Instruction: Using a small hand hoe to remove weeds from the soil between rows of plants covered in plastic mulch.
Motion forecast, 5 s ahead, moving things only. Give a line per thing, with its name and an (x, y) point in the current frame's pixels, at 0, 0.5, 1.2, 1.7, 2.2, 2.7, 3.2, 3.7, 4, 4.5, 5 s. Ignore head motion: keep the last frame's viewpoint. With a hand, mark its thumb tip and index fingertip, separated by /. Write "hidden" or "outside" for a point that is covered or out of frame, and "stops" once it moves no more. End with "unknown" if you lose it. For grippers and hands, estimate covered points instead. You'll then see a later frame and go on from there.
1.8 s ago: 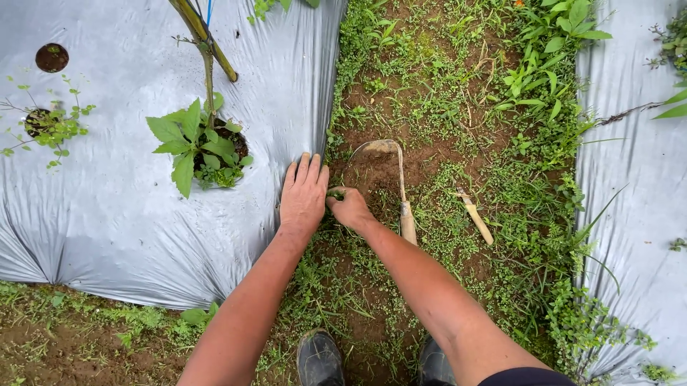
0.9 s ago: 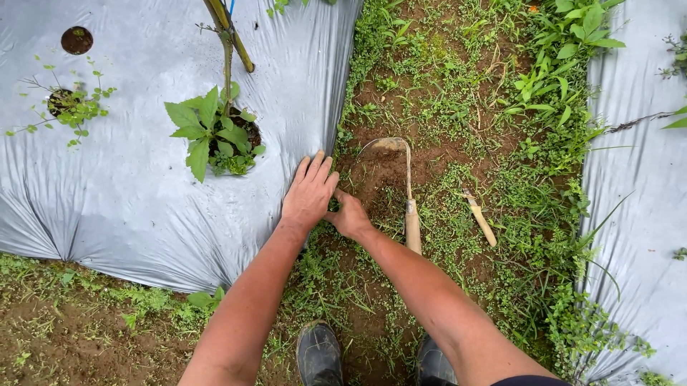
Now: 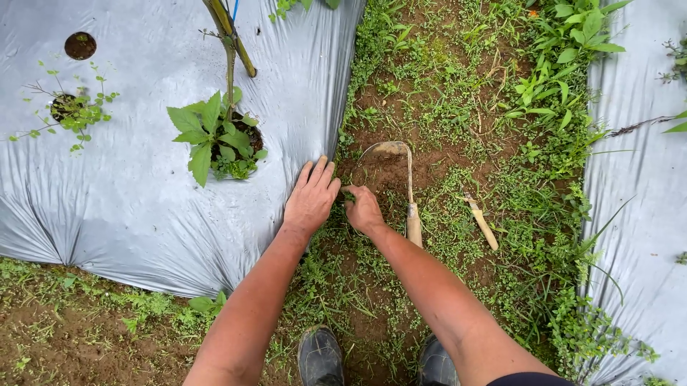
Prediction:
left hand: (335, 188)/(334, 182) (336, 188)/(334, 181) (336, 189)/(334, 182) (336, 188)/(334, 180) (336, 187)/(335, 178) (335, 190)/(334, 181) (338, 193)/(338, 185) (332, 216)/(331, 214) (331, 222)/(329, 219) stops
right hand: (347, 202)/(342, 190) (341, 202)/(341, 198) (342, 211)/(341, 209) (348, 194)/(344, 183) (351, 195)/(348, 189) (347, 206)/(343, 206) (348, 221)/(353, 203) (315, 228)/(320, 220) (314, 230)/(318, 225) (322, 231)/(323, 230) (306, 275)/(310, 250)

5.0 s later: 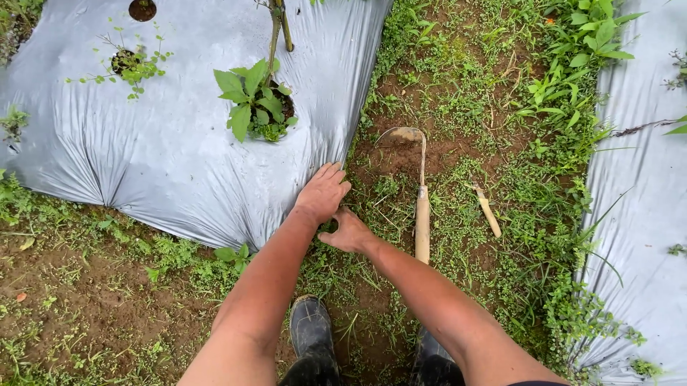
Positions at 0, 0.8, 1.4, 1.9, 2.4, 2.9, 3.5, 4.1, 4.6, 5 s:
small knife with pale handle: (487, 210) (487, 210) (487, 210) (487, 210) (487, 210) (487, 210) (487, 201) (402, 169) (367, 176) (370, 172)
left hand: (344, 197)/(344, 192) (339, 197)/(345, 191) (341, 195)/(344, 192) (342, 194)/(346, 190) (342, 193)/(346, 189) (349, 186)/(348, 186) (396, 197)/(396, 193) (400, 193)/(390, 184) (365, 197)/(352, 189) (374, 198)/(358, 186)
right hand: (322, 236)/(326, 217) (344, 211)/(348, 200) (328, 243)/(333, 236) (350, 214)/(350, 218) (331, 219)/(337, 223) (414, 189)/(419, 187) (481, 219)/(491, 215) (410, 180)/(410, 181) (415, 207)/(426, 203) (402, 194)/(413, 183)

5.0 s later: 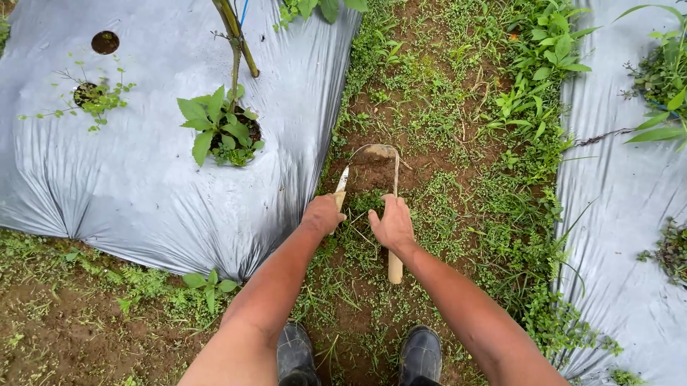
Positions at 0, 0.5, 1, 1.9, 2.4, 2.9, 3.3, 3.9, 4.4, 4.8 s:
small knife with pale handle: (339, 193) (333, 205) (341, 196) (319, 146) (262, 137) (251, 139) (263, 128) (248, 138) (238, 141) (246, 139)
large broad-leaved weed: (213, 124) (213, 124) (213, 124) (213, 124) (213, 124) (205, 114) (198, 111) (196, 113) (201, 106) (214, 110)
left hand: (345, 219)/(330, 206) (300, 195)/(298, 193) (268, 185)/(264, 189) (243, 163)/(225, 155) (244, 153)/(238, 155) (218, 133)/(214, 135) (205, 130)/(200, 132) (215, 148)/(192, 136) (212, 142)/(202, 130) (224, 135)/(215, 139)
right hand: (371, 213)/(381, 202) (322, 211)/(325, 199) (334, 222)/(336, 212) (320, 168)/(334, 149) (263, 159)/(270, 148) (258, 155)/(265, 149) (264, 148)/(268, 142) (228, 156)/(245, 149) (233, 155)/(239, 152) (241, 151)/(252, 158)

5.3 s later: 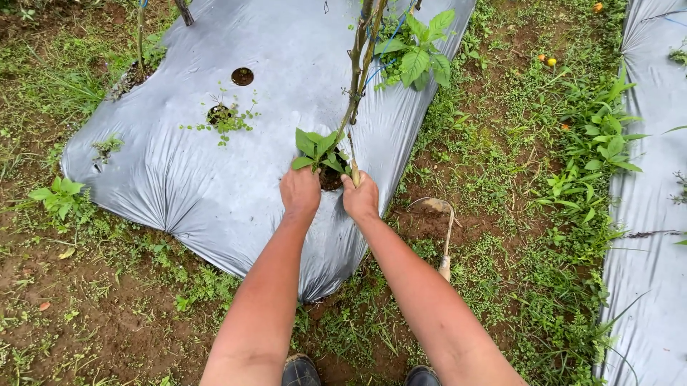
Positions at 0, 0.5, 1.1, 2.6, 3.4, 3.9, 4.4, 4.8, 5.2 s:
small knife with pale handle: (355, 172) (356, 169) (356, 165) (345, 151) (345, 158) (364, 155) (385, 149) (399, 149) (410, 168)
large broad-leaved weed: (316, 151) (309, 152) (296, 145) (321, 138) (323, 139) (309, 141) (319, 144) (332, 151) (339, 159)
small light-green weed sprig: hidden hidden hidden hidden (346, 144) (352, 152) (373, 141) (385, 142) (395, 162)
left hand: (318, 167)/(309, 173) (313, 164)/(306, 168) (309, 158)/(303, 160) (322, 155)/(321, 148) (318, 157)/(317, 149) (306, 157)/(306, 151) (315, 164)/(310, 153) (313, 165)/(317, 166) (331, 176)/(330, 167)
right hand: (345, 178)/(346, 188) (341, 179)/(348, 186) (343, 177)/(346, 181) (334, 160)/(329, 157) (333, 165)/(333, 169) (352, 167)/(352, 173) (371, 157)/(368, 154) (381, 155)/(380, 156) (395, 178)/(400, 178)

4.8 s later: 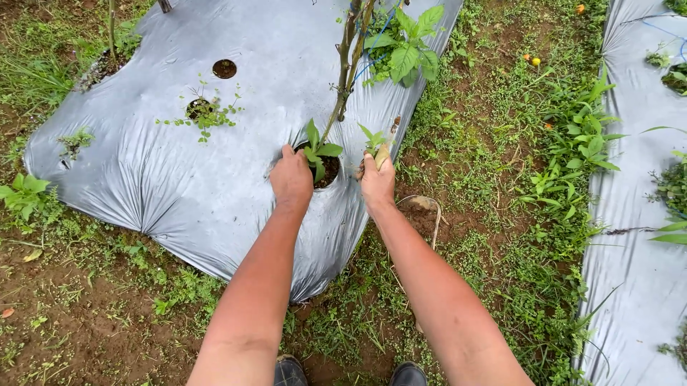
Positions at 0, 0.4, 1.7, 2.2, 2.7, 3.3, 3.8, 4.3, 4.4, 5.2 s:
small hand hoe with wooden handle: (434, 246) (434, 246) (434, 246) (434, 246) (435, 263) (473, 262) (480, 278) (498, 287) (470, 285) (460, 290)
small knife with pale handle: (386, 149) (397, 167) (440, 226) (414, 237) (409, 233) (411, 224) (439, 222) stops
large broad-leaved weed: (318, 149) (326, 159) (407, 297) (387, 251) stops
small light-green weed sprig: (372, 142) (383, 162) hidden hidden hidden hidden hidden hidden hidden hidden
left hand: (298, 164)/(302, 165) (317, 177)/(316, 167) (465, 272)/(443, 254) (420, 259)/(406, 268) (409, 257)/(397, 254) (411, 241)/(399, 232) (446, 240)/(436, 228) (453, 245)/(448, 240) (451, 243)/(445, 238) (457, 246)/(451, 240)
right hand: (369, 155)/(367, 156) (382, 179)/(387, 178) (441, 253)/(439, 244) (441, 268)/(437, 265) (441, 295)/(449, 287) (480, 271)/(474, 272) (483, 281)/(478, 286) (499, 289)/(494, 292) (473, 289)/(469, 292) (467, 295)/(460, 297)

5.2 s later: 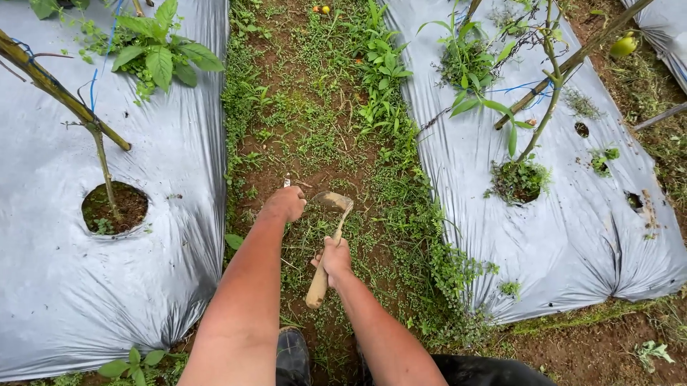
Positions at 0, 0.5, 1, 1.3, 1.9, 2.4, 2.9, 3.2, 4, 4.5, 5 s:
small hand hoe with wooden handle: (337, 236) (338, 238) (363, 225) (340, 223) (336, 213) (326, 223) (340, 229) (323, 232) (362, 201) (354, 206) (325, 215)
small knife with pale handle: (287, 186) (290, 184) (289, 185) (288, 184) (289, 187) (288, 187) (279, 198) (277, 196) (275, 197) (277, 195) (272, 193)
left hand: (305, 202)/(302, 200) (301, 202)/(300, 200) (303, 202)/(301, 200) (305, 201)/(304, 200) (304, 207)/(302, 204) (298, 205)/(297, 203) (274, 208)/(276, 207) (271, 219)/(268, 215) (284, 218)/(266, 217) (280, 215)/(266, 216) (269, 213)/(255, 204)
right hand: (328, 238)/(329, 243) (329, 238)/(330, 243) (354, 220)/(354, 226) (332, 223)/(332, 229) (329, 211)/(329, 218) (318, 225)/(319, 230) (331, 229)/(330, 235) (317, 234)/(315, 240) (356, 200)/(354, 205) (347, 206)/(345, 211) (320, 216)/(319, 221)

